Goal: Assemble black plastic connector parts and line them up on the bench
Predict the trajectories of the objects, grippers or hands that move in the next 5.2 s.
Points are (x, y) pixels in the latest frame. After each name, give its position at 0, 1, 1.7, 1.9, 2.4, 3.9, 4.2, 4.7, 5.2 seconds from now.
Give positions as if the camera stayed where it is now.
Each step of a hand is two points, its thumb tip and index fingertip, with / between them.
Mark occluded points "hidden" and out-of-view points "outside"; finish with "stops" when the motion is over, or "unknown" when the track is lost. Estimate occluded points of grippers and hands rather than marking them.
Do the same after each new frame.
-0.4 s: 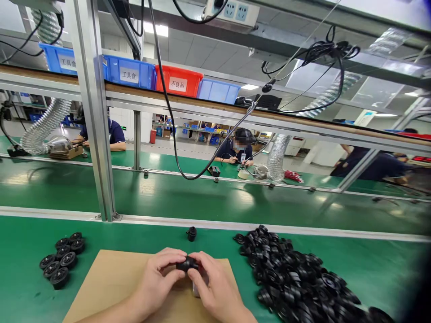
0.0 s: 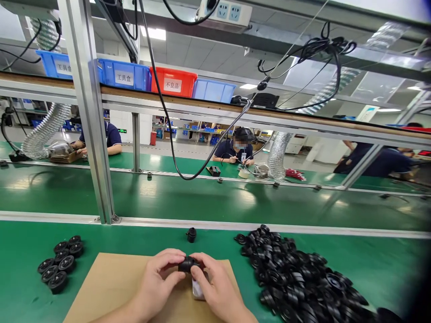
black plastic connector: (189, 265) (207, 244) (201, 237) stops
black connector body: hidden hidden hidden hidden hidden (217, 246) (206, 252) (194, 268) (190, 267)
left hand: (184, 272)/(185, 261) (177, 272)/(183, 256) (184, 280)/(187, 286) (185, 285)/(191, 286) (91, 239)/(80, 229) (185, 281)/(184, 270) (186, 276)/(188, 257) stops
right hand: (193, 267)/(188, 263) (206, 244)/(206, 242) (236, 238)/(231, 227) (239, 241)/(233, 234) unknown

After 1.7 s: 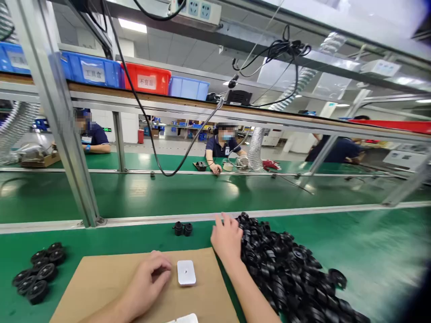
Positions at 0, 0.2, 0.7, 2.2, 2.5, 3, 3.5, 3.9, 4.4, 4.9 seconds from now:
black connector body: hidden hidden hidden (200, 235) (189, 241) (178, 257) (174, 257) stops
left hand: (170, 269)/(173, 275) (171, 274)/(176, 274) (73, 243)/(61, 234) (171, 270)/(170, 260) (170, 266)/(174, 248) (170, 268)/(177, 249) (169, 267)/(175, 248) (169, 266)/(174, 248) (170, 267)/(173, 252) (170, 267)/(174, 253)

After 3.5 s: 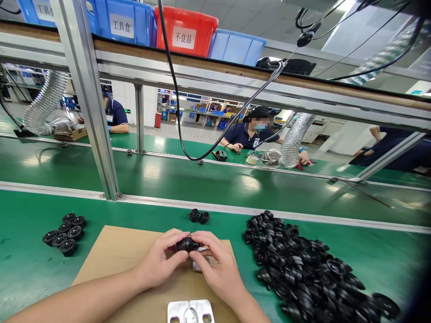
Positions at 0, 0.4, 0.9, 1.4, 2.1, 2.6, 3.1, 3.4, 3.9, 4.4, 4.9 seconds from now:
left hand: (187, 253)/(193, 236) (187, 252)/(193, 235) (188, 253)/(191, 239) (188, 253)/(192, 240) (188, 254)/(190, 239) (188, 255)/(190, 239) (188, 256)/(189, 240) (187, 252)/(189, 240) stops
right hand: (195, 251)/(191, 242) (197, 251)/(190, 242) (196, 253)/(192, 239) (195, 255)/(188, 240) (196, 252)/(193, 240) (203, 252)/(190, 247) (193, 255)/(190, 239) (197, 253)/(189, 240) (194, 254)/(191, 240) (207, 246)/(199, 242) (203, 255)/(188, 243)

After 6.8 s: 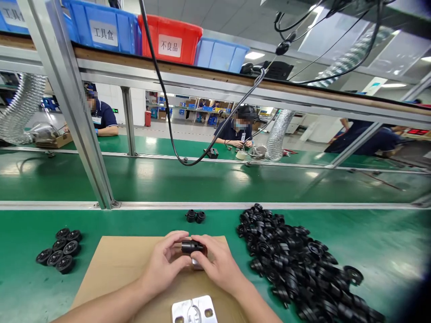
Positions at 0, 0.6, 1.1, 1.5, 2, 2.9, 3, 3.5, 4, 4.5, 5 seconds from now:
round black connector cap: (187, 246) (189, 241) (212, 220) stops
black connector body: (197, 247) (199, 242) (213, 216) stops
round black connector cap: hidden hidden hidden hidden hidden hidden (127, 226) (178, 251) (181, 247) stops
black connector body: hidden hidden hidden hidden hidden (223, 227) (224, 227) (216, 220) (199, 240) (191, 246) (189, 248)
left hand: (188, 254)/(189, 238) (184, 248)/(186, 235) (185, 263)/(191, 245) (187, 269)/(193, 245) (91, 232)/(84, 227) (99, 229)/(107, 224) (125, 233)/(131, 226) (180, 262)/(182, 248) (187, 257)/(188, 239) stops
right hand: (195, 251)/(190, 241) (196, 246)/(195, 236) (213, 221)/(210, 211) unknown

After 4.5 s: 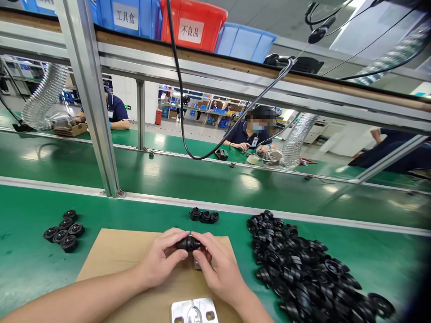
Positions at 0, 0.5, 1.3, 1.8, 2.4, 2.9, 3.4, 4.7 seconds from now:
round black connector cap: (182, 243) (182, 243) (183, 248) (182, 248) (187, 242) (223, 227) (223, 220) (223, 220)
black connector body: (193, 243) (192, 245) (194, 249) (192, 251) (198, 245) (228, 226) (224, 217) (224, 217)
left hand: (186, 251)/(193, 235) (186, 253)/(191, 237) (189, 257)/(194, 242) (189, 253)/(193, 239) (181, 243)/(186, 226) (180, 243)/(185, 228) (184, 255)/(192, 247) (150, 231)/(153, 231)
right hand: (198, 252)/(191, 235) (198, 252)/(188, 235) (196, 254)/(191, 246) (204, 254)/(190, 244) (200, 251)/(194, 239) (224, 226)/(226, 225) (245, 220)/(244, 217) (238, 231)/(239, 226)

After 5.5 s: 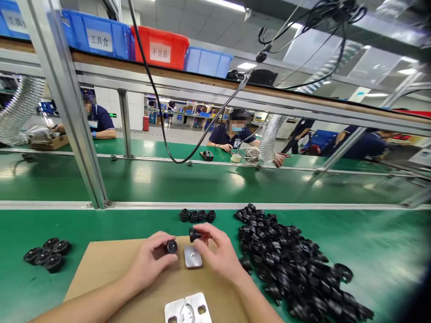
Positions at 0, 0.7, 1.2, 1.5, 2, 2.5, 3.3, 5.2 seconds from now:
round black connector cap: (171, 247) (172, 247) (171, 247) (171, 247) (171, 248) (171, 249) (172, 247) (204, 223)
black connector body: (195, 235) (181, 247) (179, 247) (181, 246) (180, 248) (180, 247) (179, 249) (205, 219)
right hand: (197, 239)/(194, 229) (184, 253)/(177, 241) (185, 254)/(177, 244) (183, 254)/(177, 240) (184, 254)/(176, 244) (189, 254)/(175, 251) (188, 252)/(178, 243) (240, 221)/(244, 221)

